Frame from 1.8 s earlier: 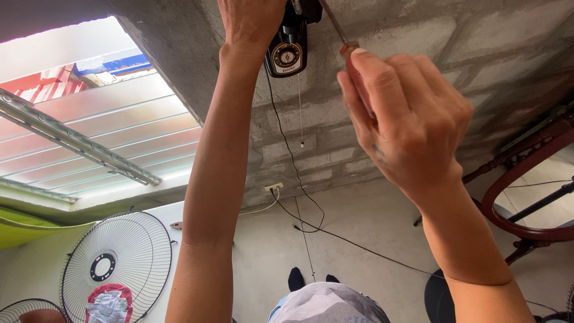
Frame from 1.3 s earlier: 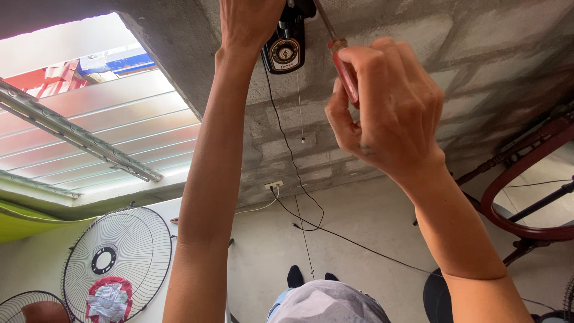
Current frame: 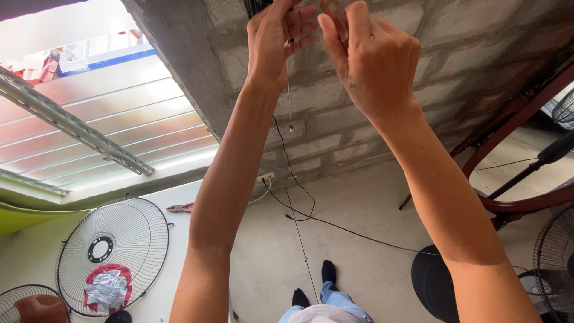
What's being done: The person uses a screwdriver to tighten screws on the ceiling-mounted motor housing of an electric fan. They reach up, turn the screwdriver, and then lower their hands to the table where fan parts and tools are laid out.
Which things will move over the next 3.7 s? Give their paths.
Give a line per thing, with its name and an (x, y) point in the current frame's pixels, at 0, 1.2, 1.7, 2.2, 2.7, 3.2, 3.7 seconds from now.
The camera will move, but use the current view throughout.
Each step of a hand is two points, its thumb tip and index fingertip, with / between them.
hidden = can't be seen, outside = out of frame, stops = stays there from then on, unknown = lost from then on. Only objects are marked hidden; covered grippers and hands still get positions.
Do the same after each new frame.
red-handled screwdriver: (330, 7) (329, 13) (333, 16) (334, 16) (333, 19) (335, 18) (330, 19)
left hand: outside/(306, 6) outside/(326, 8) outside/(328, 3) outside/(324, 8) outside outside/(321, 5) outside/(316, 2)
right hand: (325, 20)/outside (329, 36)/(344, 24) (313, 38)/(345, 21) (331, 34)/(348, 31) (314, 46)/(345, 7) (327, 30)/(347, 34) (317, 43)/(343, 5)

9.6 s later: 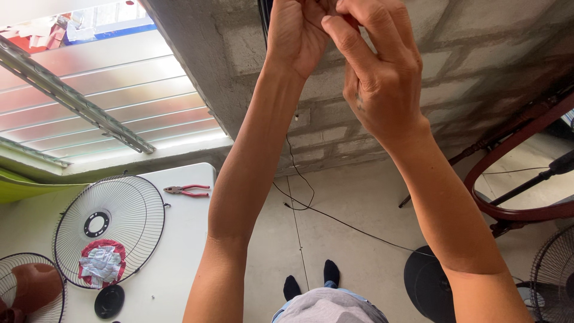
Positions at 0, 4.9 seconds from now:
red-handled screwdriver: (345, 13) (330, 10)
right hand: (341, 23)/(325, 17) (327, 25)/outside

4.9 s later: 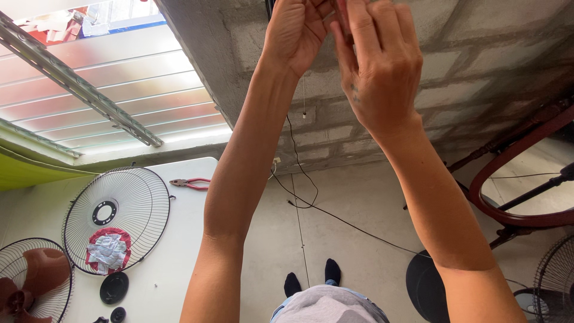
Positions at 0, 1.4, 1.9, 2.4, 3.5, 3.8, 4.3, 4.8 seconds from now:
red-handled screwdriver: (342, 11) (342, 12) (339, 14) (334, 24) (228, 111) (207, 130) (192, 164) (214, 177)
right hand: (338, 25)/outside (335, 21)/outside (327, 18)/(344, 1) (324, 34)/(340, 21) (246, 133)/(241, 125) (226, 149)/(219, 144) (214, 179)/(210, 176) (236, 188)/(230, 185)

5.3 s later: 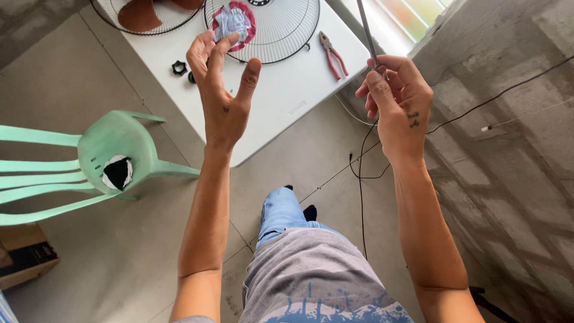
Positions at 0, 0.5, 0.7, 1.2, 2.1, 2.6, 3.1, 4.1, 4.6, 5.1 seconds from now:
red-handled screwdriver: (372, 50) (354, 81) (339, 88) (288, 93) (250, 87) (249, 87) (251, 81) (249, 79) (252, 77) (260, 79)
small metal screw: (206, 55) (206, 55) (206, 55) (206, 55) (206, 55) (206, 55) (219, 99) (218, 97) (216, 84) (223, 87)
left hand: (259, 66)/(241, 38) (260, 99)/(238, 75) (266, 110)/(241, 87) (241, 121)/(224, 104) (236, 129)/(229, 120) (238, 131)/(234, 124) (236, 128)/(237, 125) (232, 126)/(235, 120) (232, 113)/(232, 105) (238, 108)/(237, 106)
right hand: (372, 73)/(369, 64) (357, 100)/(352, 92) (338, 105)/(339, 97) (291, 113)/(293, 109) (254, 101)/(256, 100) (254, 100)/(255, 100) (254, 94)/(256, 94) (252, 94)/(254, 94) (256, 94)/(257, 94) (263, 95)/(265, 94)

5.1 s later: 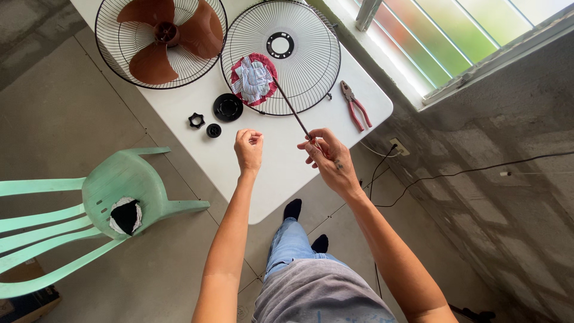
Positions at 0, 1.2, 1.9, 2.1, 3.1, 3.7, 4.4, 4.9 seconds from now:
red-handled screwdriver: (301, 125) (369, 169) (433, 190) (455, 196) (491, 221) (545, 263) outside outside
small metal screw: (261, 135) (299, 167) (380, 177) (394, 178) (417, 182) (487, 208) (536, 209) outside
left hand: (261, 136)/(260, 135) (297, 160)/(292, 161) (368, 165)/(365, 160) (378, 165)/(377, 158) (399, 166)/(398, 161) (460, 187)/(452, 185) (502, 187)/(490, 193) (569, 202)/(567, 199)
right hand: (305, 144)/(305, 140) (370, 189)/(368, 182) (427, 212)/(429, 204) (444, 217)/(447, 210) (467, 234)/(461, 230) (517, 270)/(502, 265) (548, 290)/(528, 281) outside/(573, 298)

